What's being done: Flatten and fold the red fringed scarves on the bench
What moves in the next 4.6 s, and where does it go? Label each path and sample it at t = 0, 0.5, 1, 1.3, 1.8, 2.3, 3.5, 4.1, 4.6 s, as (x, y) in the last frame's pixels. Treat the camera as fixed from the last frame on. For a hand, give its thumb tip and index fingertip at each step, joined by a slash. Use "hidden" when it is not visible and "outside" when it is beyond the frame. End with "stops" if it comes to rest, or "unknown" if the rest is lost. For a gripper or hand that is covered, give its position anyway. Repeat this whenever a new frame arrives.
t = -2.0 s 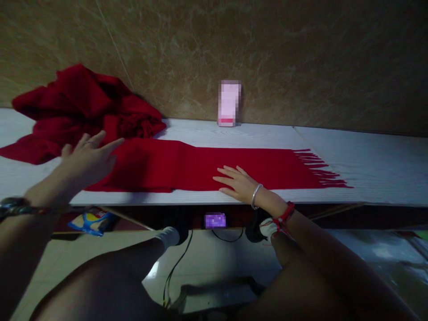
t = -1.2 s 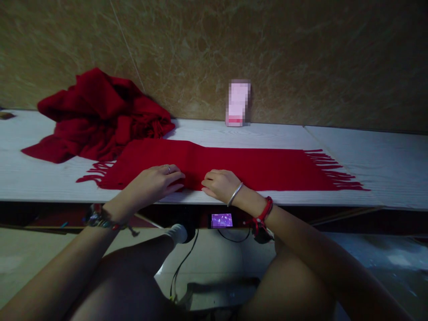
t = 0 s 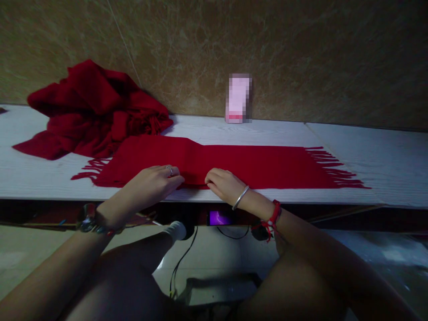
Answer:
left hand: (179, 180)/(179, 185) (182, 186)/(183, 186) (184, 177)/(184, 179) (183, 181)/(183, 183) (194, 170)/(197, 159) (197, 179)/(194, 156) (202, 174)/(198, 151) (215, 156)/(212, 146) (216, 154)/(214, 144)
right hand: (207, 183)/(203, 184) (203, 187)/(202, 188) (205, 181)/(203, 183) (207, 183)/(202, 184) (207, 186)/(201, 188) (208, 159)/(207, 150) (302, 162)/(306, 154) (250, 157)/(247, 148) (279, 148)/(278, 140)

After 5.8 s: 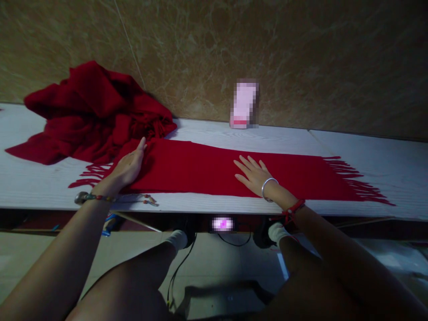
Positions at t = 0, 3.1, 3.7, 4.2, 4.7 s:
red fringed scarf: (215, 170) (196, 173) (196, 174) (194, 174) (192, 173)
right hand: (236, 176)/(234, 162) (231, 178)/(227, 163) (244, 181)/(241, 167) (258, 176)/(259, 162) (257, 176)/(258, 162)

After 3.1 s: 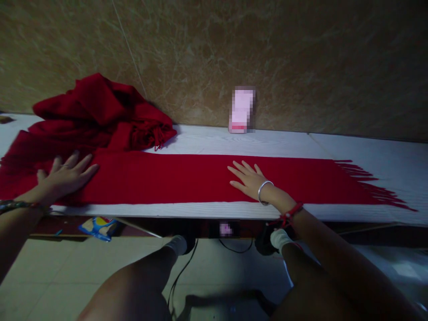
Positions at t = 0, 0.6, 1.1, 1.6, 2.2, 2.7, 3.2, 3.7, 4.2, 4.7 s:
right hand: (229, 182)/(226, 168) (242, 186)/(239, 171) (256, 180)/(257, 167) (255, 180)/(256, 166) unknown

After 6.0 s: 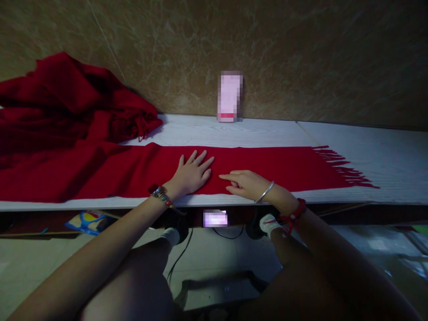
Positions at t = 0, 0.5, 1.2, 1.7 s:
left hand: (209, 171)/(212, 159) (209, 175)/(204, 157) (208, 176)/(199, 156) (230, 162)/(227, 150)
right hand: (225, 187)/(216, 177) (214, 179)/(207, 167) (288, 151)/(291, 145) (272, 158)/(266, 150)

